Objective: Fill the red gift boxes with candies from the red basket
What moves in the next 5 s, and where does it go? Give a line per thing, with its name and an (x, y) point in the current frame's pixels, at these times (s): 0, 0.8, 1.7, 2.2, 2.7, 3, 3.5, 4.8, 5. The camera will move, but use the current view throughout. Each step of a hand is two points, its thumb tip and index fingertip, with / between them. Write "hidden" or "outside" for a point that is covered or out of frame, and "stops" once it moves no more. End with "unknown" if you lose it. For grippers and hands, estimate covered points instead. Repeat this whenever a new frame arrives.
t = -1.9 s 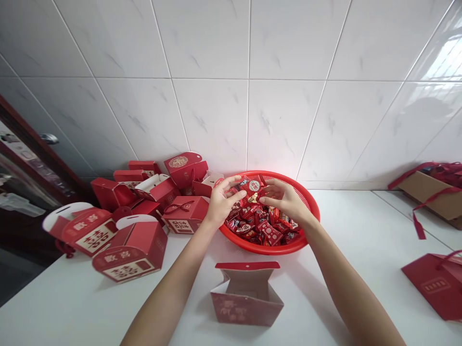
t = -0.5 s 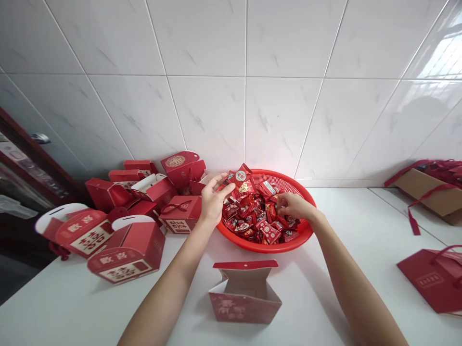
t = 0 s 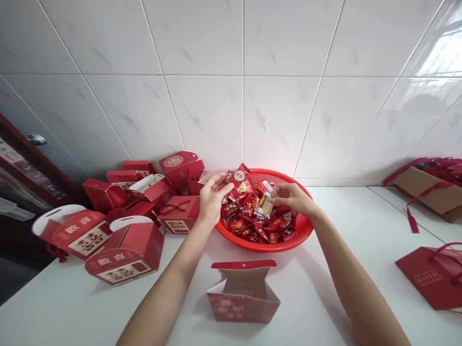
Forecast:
red and gold candy packet: (243, 188) (244, 189) (243, 190) (244, 191) (244, 192) (244, 192) (245, 195) (249, 205) (249, 205)
dark red candy packet with white emblem: hidden hidden hidden hidden hidden (270, 208) (263, 191) (259, 188) (260, 186)
left hand: (236, 184)/(225, 175) (236, 184)/(226, 175) (236, 185)/(226, 175) (237, 186)/(227, 175) (237, 186)/(227, 176) (237, 186)/(227, 176) (238, 188)/(229, 179) (247, 195)/(244, 187) (247, 193)/(243, 184)
right hand: (269, 200)/(274, 199) (284, 209)/(278, 204) (270, 210)/(273, 214) (278, 222)/(260, 215) (276, 212)/(265, 214) (266, 204)/(267, 205) (263, 187)/(268, 192) (257, 184)/(256, 188) (257, 183)/(256, 187)

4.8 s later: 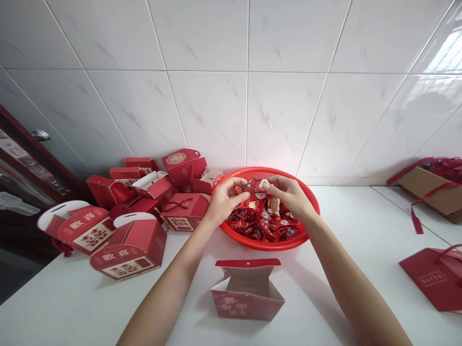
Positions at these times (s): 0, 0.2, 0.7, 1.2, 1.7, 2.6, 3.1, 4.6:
red and gold candy packet: (252, 204) (253, 204) (257, 209) (243, 224) (250, 222) hidden hidden (232, 211)
dark red candy packet with white emblem: (263, 186) (264, 184) (273, 189) (261, 204) (259, 205) (259, 205) (257, 206) (234, 190)
small dark red and black candy: hidden hidden (241, 185) (224, 199) hidden hidden hidden hidden
left hand: (250, 194)/(247, 185) (250, 192)/(246, 182) (253, 191)/(247, 176) (240, 201)/(236, 190) (241, 203)/(238, 192) (252, 212)/(246, 199) (252, 208)/(248, 197) (234, 197)/(225, 183)
right hand: (261, 182)/(260, 186) (261, 182)/(259, 186) (272, 186)/(266, 189) unknown

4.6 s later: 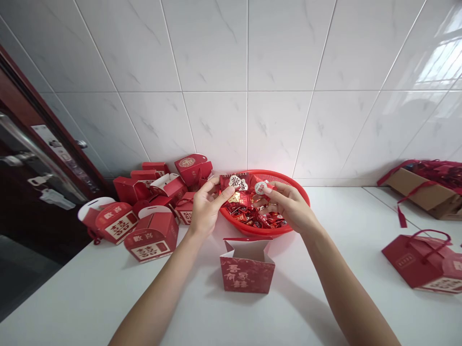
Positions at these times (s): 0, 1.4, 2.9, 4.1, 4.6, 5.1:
red floral gift box: (247, 268) (247, 268) (247, 268) (252, 262) (254, 262) (257, 262)
red candy packet with round label: (261, 188) (262, 191) (255, 234) (263, 264) (245, 273) hidden
red and gold candy packet: (235, 199) (229, 195) (216, 276) (198, 324) (197, 334) (221, 277)
dark red candy packet with white emblem: (237, 183) (229, 179) (234, 267) (224, 318) (224, 325) (239, 263)
left hand: (236, 187)/(230, 179) (231, 182)/(223, 175) (229, 267)/(234, 251) (220, 322)/(228, 307) (218, 334)/(223, 321) (236, 268)/(240, 256)
right hand: (261, 188)/(257, 192) (263, 192)/(261, 196) (261, 229)/(270, 234) (283, 261)/(271, 272) unknown

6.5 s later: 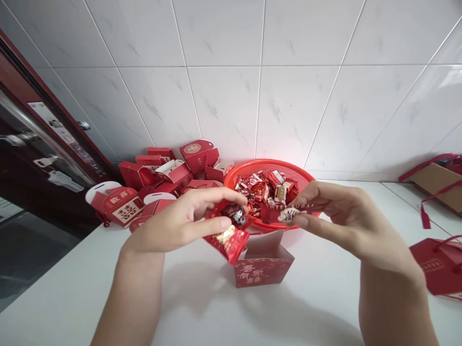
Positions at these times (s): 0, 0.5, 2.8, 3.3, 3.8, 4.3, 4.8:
red floral gift box: (263, 262) (263, 262) (268, 269) (255, 279) stops
red and gold candy packet: (229, 239) (223, 285) (228, 292) (244, 237) (249, 232) (223, 234) (211, 278)
dark red candy packet with white emblem: (286, 214) (273, 245) hidden (261, 269) (261, 269) (261, 269) hidden
small dark red and black candy: (235, 215) (245, 260) (251, 279) (258, 220) (266, 217) (293, 220) (266, 265)
left hand: (235, 223)/(248, 207) (233, 267)/(265, 246) (237, 274)/(253, 288) (252, 220)/(256, 203) (259, 217)/(254, 187) (227, 211)/(235, 226) (241, 247)/(222, 271)
right hand: (289, 218)/(296, 217) (283, 235)/(282, 249) (274, 251)/(266, 260) (262, 238)/(262, 230) (261, 233)/(269, 217) (295, 225)/(305, 226) (270, 263)/(265, 274)

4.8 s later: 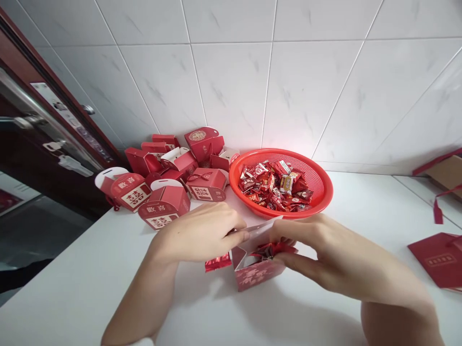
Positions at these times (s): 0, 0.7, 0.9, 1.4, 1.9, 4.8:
red floral gift box: (258, 261) (266, 266) (263, 261) (260, 261) hidden (270, 259)
red and gold candy packet: (218, 260) (223, 289) (221, 282) (220, 280) (240, 237) (270, 252)
small dark red and black candy: (273, 251) (268, 254) (256, 264) (258, 267) hidden hidden
left hand: (248, 233)/(228, 254) (237, 256)/(249, 257) (227, 249)/(239, 246) (233, 239)/(233, 246) (259, 193)/(257, 203) (253, 266)/(257, 264)
right hand: (277, 249)/(272, 259) (306, 266)/(278, 262) (292, 271)/(271, 274) (276, 263)/(274, 281) unknown

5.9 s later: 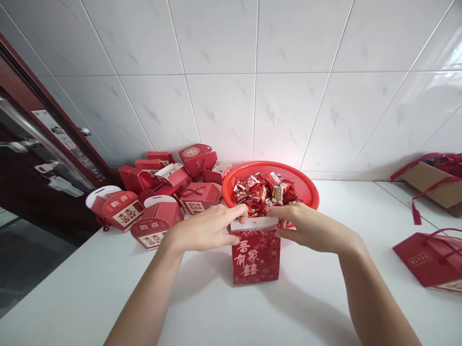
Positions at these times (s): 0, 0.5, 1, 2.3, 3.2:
red floral gift box: (256, 253) (255, 252) (250, 239) (258, 242) (267, 240)
left hand: (235, 237)/(238, 230) (239, 232)/(247, 233) (241, 209)/(248, 206) (253, 206)/(250, 193) (257, 203)/(258, 188)
right hand: (280, 229)/(279, 233) (276, 225)/(279, 230) (268, 211)/(275, 216) (272, 201)/(265, 195) (277, 204)/(274, 211)

